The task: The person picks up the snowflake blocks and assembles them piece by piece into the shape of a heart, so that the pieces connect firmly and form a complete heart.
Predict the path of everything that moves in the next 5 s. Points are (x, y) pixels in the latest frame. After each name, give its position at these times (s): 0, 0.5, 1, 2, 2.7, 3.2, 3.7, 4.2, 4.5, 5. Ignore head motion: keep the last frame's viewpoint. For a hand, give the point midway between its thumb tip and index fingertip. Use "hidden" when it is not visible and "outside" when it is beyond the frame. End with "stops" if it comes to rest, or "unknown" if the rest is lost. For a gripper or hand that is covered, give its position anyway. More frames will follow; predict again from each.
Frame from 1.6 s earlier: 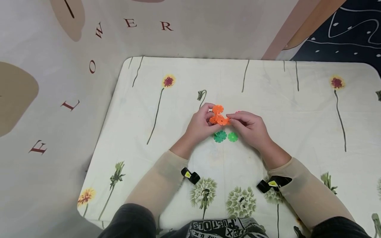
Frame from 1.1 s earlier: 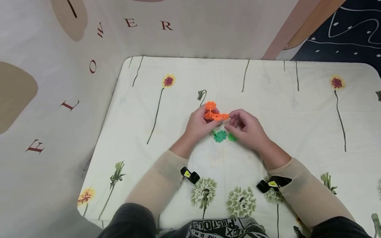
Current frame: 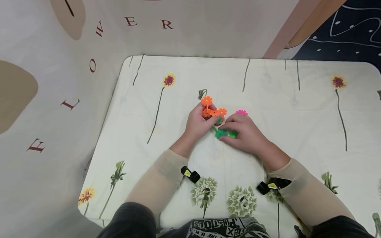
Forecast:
orange snowflake block chain: (211, 111) (211, 111) (211, 111) (212, 111) (212, 112) (215, 115) stops
dark green snowflake block: (221, 134) (227, 129) (228, 127) (234, 117) (233, 115) (234, 115) (234, 115) (232, 116) (231, 118) (230, 121)
left hand: (212, 113) (212, 113) (212, 112) (213, 113) (212, 113) (218, 118) (219, 119) (216, 115) stops
right hand: (215, 135) (220, 130) (220, 129) (226, 118) (228, 116) (229, 117) (230, 117) (228, 118) (227, 120) (227, 124)

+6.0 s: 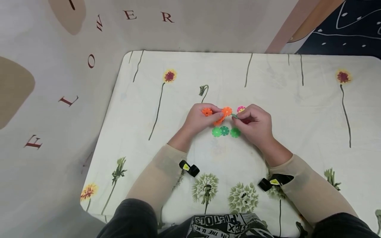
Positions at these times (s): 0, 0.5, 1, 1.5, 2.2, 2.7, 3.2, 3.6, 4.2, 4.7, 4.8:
dark green snowflake block: (235, 117) (234, 115) (234, 116) (234, 118) (233, 120) (233, 120) (231, 112) (227, 106) stops
left hand: (218, 114) (217, 113) (217, 113) (220, 114) (222, 112) (223, 114) (215, 105) (210, 100) stops
right hand: (231, 119) (232, 118) (230, 119) (231, 120) (231, 122) (230, 123) (230, 117) (218, 121) stops

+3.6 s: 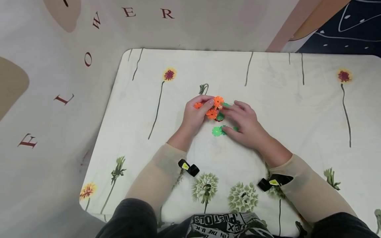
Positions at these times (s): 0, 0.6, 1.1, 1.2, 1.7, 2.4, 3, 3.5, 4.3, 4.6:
orange snowflake block: hidden hidden hidden hidden (226, 117) (231, 115) (235, 109) stops
right hand: (217, 120) (218, 121) (219, 122) (219, 121) (223, 119) (231, 112) (236, 109) (234, 110) stops

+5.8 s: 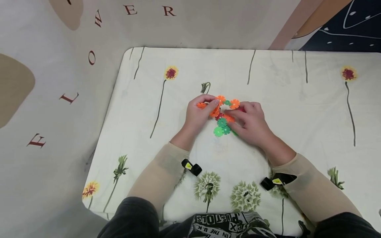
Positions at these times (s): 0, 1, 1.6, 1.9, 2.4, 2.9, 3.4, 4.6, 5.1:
orange snowflake block chain: (215, 109) (216, 109) (216, 109) (215, 109) (222, 113) (222, 118) stops
dark green snowflake block: (228, 102) (228, 103) (228, 101) (227, 101) (230, 102) (226, 107) (226, 109) stops
orange snowflake block: (227, 117) (233, 112) (241, 108) (242, 107) (243, 107) (240, 107) stops
left hand: (214, 100) (213, 100) (213, 100) (213, 99) (218, 105) (220, 106) (220, 107) stops
right hand: (222, 117) (231, 114) (237, 112) (238, 112) (239, 109) (236, 110) stops

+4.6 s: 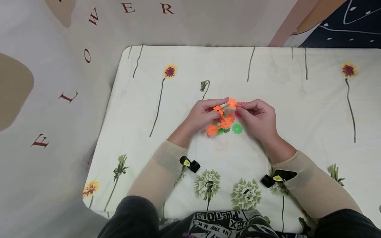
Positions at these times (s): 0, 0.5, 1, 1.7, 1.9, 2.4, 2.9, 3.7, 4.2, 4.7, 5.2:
dark green snowflake block: (225, 106) (225, 109) (225, 109) (220, 109) (219, 108) (218, 108) (216, 108) hidden hidden hidden hidden
orange snowflake block: (232, 103) (232, 105) (232, 105) (227, 104) (226, 104) stops
orange snowflake block: (239, 105) (239, 107) (238, 108) (235, 107) (234, 107) (232, 106) (230, 104) (229, 104) stops
orange snowflake block: (230, 118) (230, 118) (230, 118) (230, 118) (230, 118) (230, 117) (233, 118) (236, 107) stops
right hand: (235, 109) (235, 110) (234, 110) (231, 108) (231, 109) (224, 116) (226, 118) (234, 105) stops

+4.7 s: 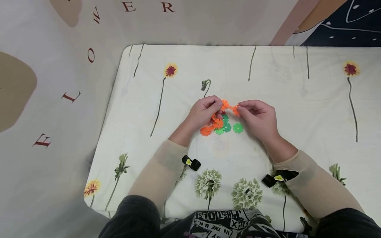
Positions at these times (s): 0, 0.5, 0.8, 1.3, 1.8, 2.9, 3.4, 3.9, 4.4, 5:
light green snowflake block: (219, 131) (219, 131) (219, 131) (219, 131) (223, 126) (231, 119) (241, 103) stops
orange snowflake block: (224, 104) (224, 104) (220, 101) (216, 97) (217, 97) stops
orange snowflake block: (231, 108) (231, 107) (227, 102) (223, 98) (224, 98) stops
orange snowflake block: (236, 111) (236, 109) (235, 103) (230, 98) (231, 98) stops
left hand: (217, 107) (217, 106) (213, 102) (209, 99) (210, 99) (212, 100) stops
right hand: (234, 107) (233, 106) (233, 106) (216, 135) (217, 134) (223, 120) (239, 106) (241, 103) (239, 105) (238, 104)

